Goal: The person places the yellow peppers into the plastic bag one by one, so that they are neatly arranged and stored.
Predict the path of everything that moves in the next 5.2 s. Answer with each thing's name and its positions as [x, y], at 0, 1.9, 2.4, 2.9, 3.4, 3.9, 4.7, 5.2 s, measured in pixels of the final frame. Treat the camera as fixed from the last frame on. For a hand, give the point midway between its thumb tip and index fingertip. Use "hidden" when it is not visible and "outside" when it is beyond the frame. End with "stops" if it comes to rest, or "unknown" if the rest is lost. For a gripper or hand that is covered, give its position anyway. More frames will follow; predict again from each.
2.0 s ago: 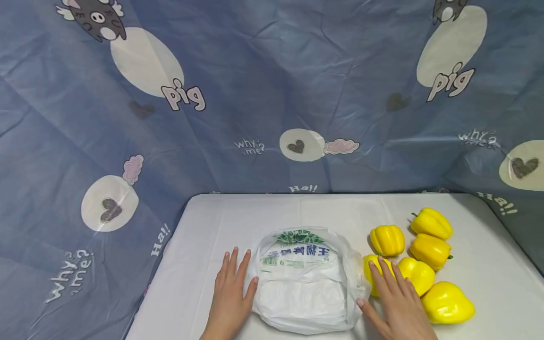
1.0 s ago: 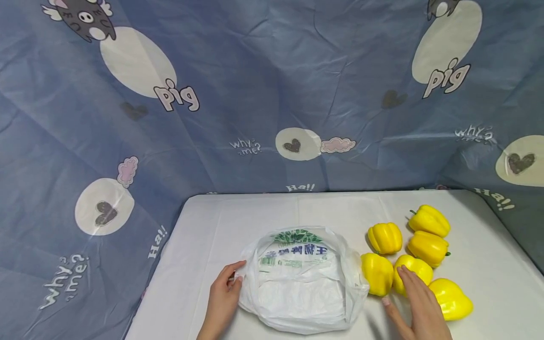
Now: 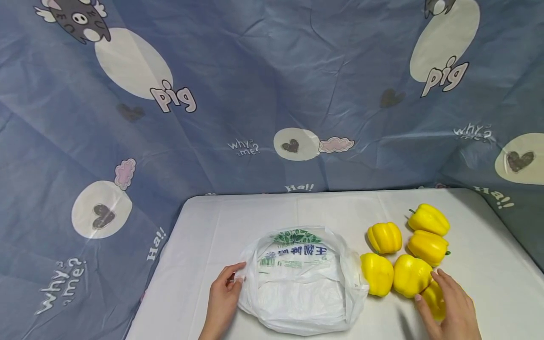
yellow bell pepper: [440, 300] hidden hidden hidden [447, 291] [435, 282] [404, 273] [387, 272]

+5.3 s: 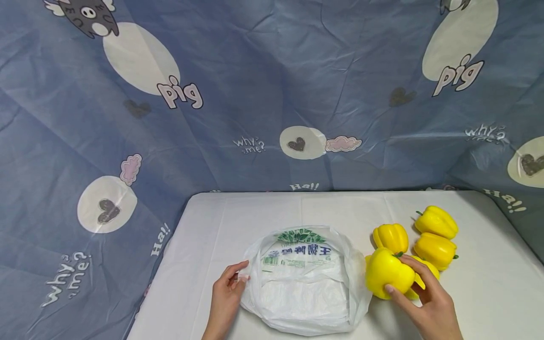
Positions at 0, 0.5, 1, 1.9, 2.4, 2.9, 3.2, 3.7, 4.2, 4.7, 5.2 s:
yellow bell pepper: [389, 274] [378, 270] [362, 266] [340, 264] [329, 265] [319, 266] [315, 265] [307, 262] [299, 258] [291, 257] [283, 256]
right hand: [385, 269] [373, 267] [357, 262] [334, 258] [322, 258] [311, 257] [307, 257] [299, 253] [292, 250] [284, 250] [277, 249]

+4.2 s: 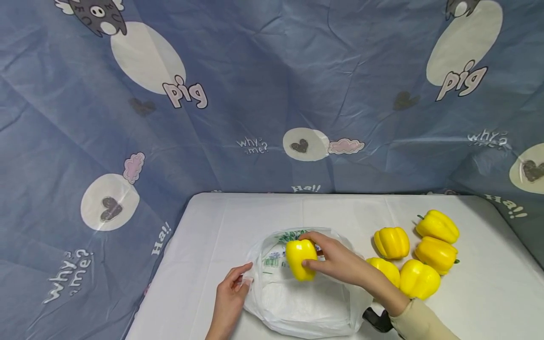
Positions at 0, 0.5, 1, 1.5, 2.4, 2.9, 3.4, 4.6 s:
yellow bell pepper: [301, 260] [293, 258] [285, 257] [279, 256] stops
right hand: [294, 252] [286, 251] [279, 250] [273, 250] [273, 244] [276, 245] [281, 245] [306, 255]

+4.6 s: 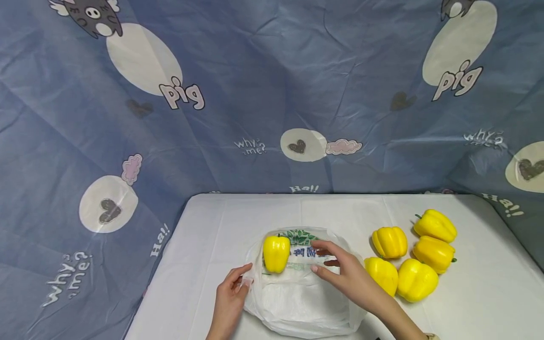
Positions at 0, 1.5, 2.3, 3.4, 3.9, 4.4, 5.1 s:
right hand: [305, 255] [349, 271] [380, 273] [418, 274] stops

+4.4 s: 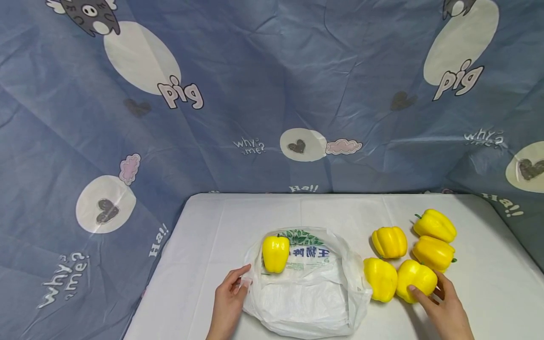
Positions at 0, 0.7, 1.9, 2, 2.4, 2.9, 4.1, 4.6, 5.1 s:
yellow bell pepper: [416, 280] [417, 281] [423, 266] [422, 265] [406, 263] [390, 261] [349, 260] [341, 261] [332, 260]
right hand: [417, 275] [419, 275] [424, 260] [421, 259] [403, 254] [386, 253] [347, 253] [338, 254] [330, 251]

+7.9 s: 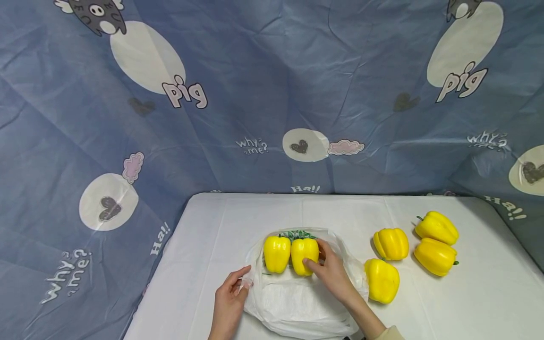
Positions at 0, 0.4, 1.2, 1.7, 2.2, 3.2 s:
right hand: [304, 248] [304, 250] [302, 250] [305, 250] [308, 252] [323, 261]

